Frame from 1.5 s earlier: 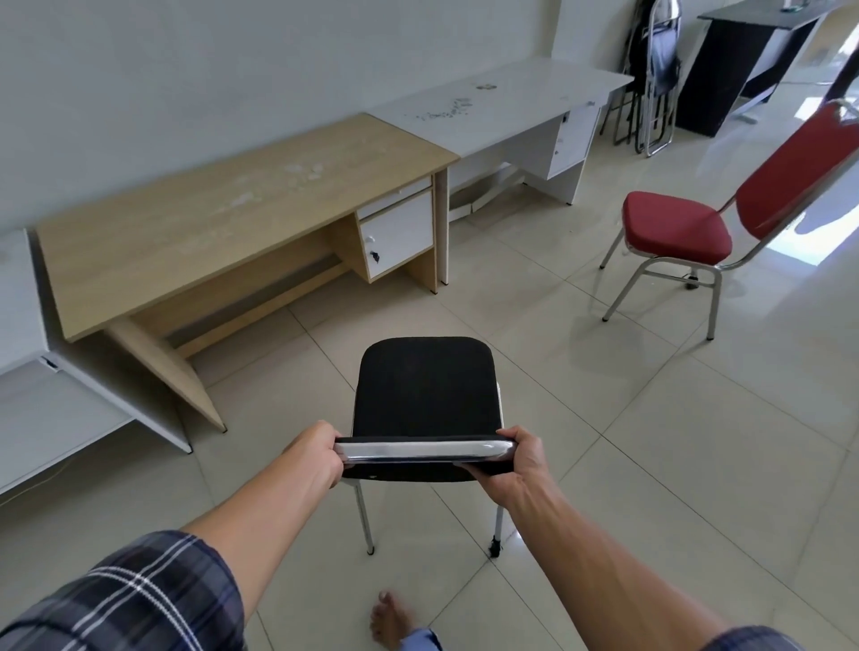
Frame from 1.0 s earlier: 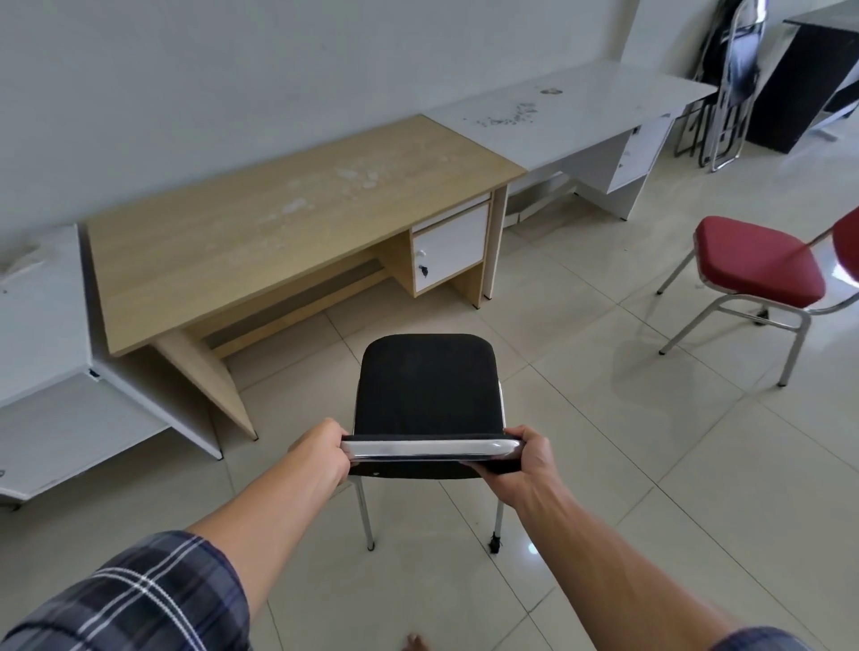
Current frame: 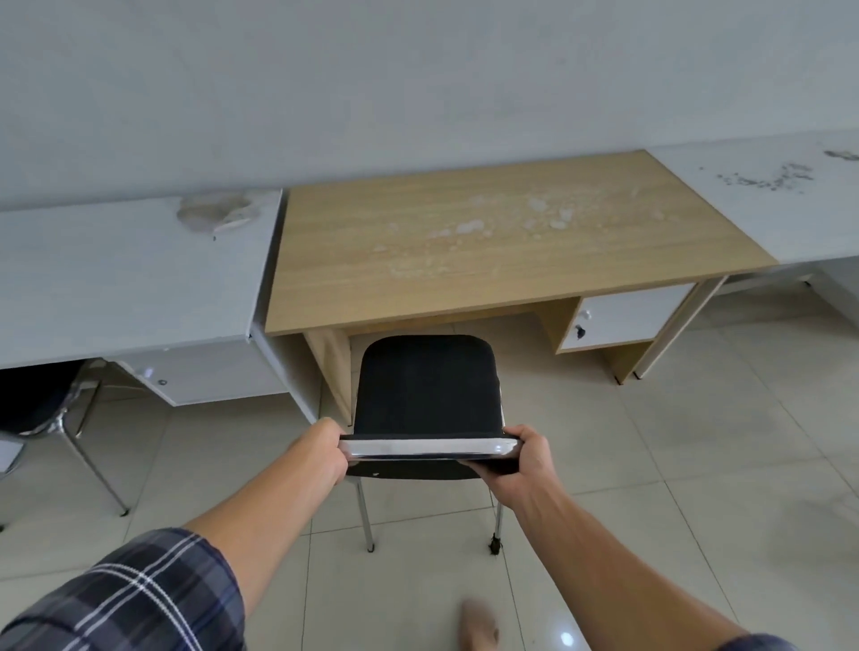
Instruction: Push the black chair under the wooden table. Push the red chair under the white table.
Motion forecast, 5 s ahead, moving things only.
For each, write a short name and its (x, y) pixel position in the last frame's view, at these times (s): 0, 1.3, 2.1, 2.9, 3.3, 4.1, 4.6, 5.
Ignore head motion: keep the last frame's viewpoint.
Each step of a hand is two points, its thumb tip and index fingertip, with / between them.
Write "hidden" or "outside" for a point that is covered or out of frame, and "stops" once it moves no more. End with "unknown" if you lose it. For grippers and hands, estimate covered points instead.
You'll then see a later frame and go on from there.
black padded chair with chrome frame: (427, 413) (405, 360) (404, 357) (452, 346) stops
left hand: (342, 432)/(339, 434) (333, 317)/(338, 318) (320, 308)/(334, 307) (537, 420)/(502, 361) outside unknown
right hand: (495, 436)/(491, 432) (451, 300)/(453, 307) (460, 293)/(458, 314) (615, 513)/(673, 475) outside unknown

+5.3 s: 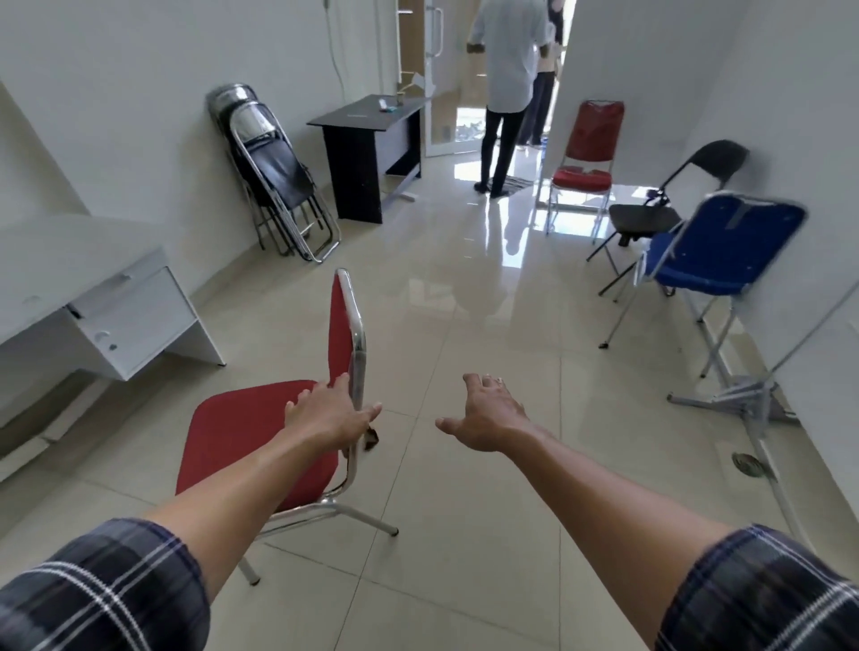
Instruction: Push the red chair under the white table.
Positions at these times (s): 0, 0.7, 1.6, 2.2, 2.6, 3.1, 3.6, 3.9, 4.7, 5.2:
red padded chair with chrome frame: (295, 423) (295, 423) (283, 428) (283, 430) (282, 434) (247, 446) (188, 461) (160, 465) (52, 477) outside
left hand: (381, 400)/(344, 372) (357, 285)/(321, 278) (333, 301)/(361, 327) (346, 336)/(346, 340) (338, 350)/(333, 356) (289, 375)/(287, 367) (189, 403)/(189, 391) (147, 410)/(145, 398) outside outside
right hand: (437, 419)/(468, 377) (380, 291)/(386, 270) (352, 296)/(335, 299) (333, 278)/(337, 288) (332, 279)/(328, 292) (297, 300)/(295, 307) (225, 319)/(225, 326) (194, 323)/(194, 330) (58, 330)/(60, 339) outside

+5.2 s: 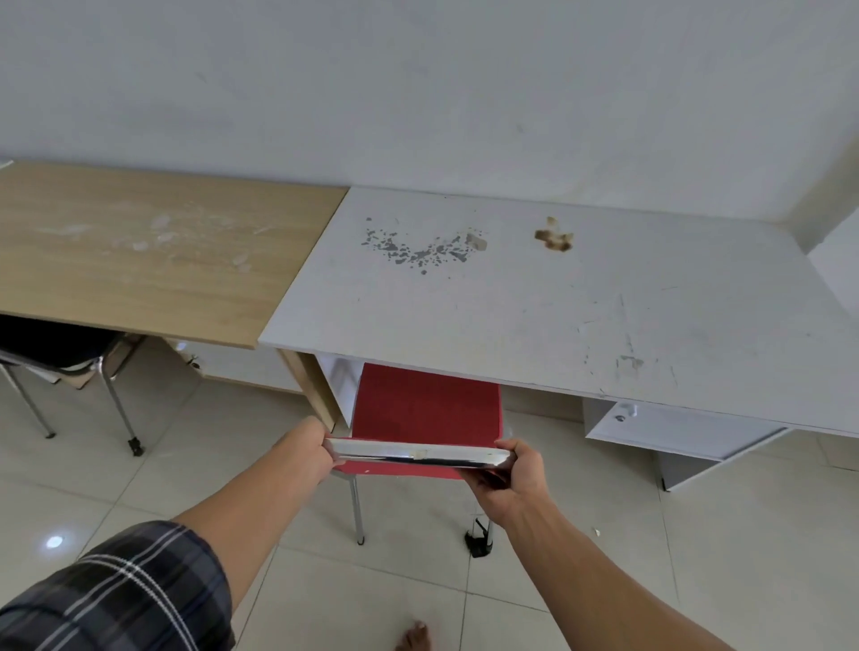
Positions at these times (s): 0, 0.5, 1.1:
red padded chair with chrome frame: (421, 432) (394, 381) (397, 376)
left hand: (322, 439)/(326, 437) (319, 362)/(323, 357) (322, 350)/(323, 350)
right hand: (484, 447)/(483, 447) (450, 381)/(451, 382) (455, 371)/(451, 383)

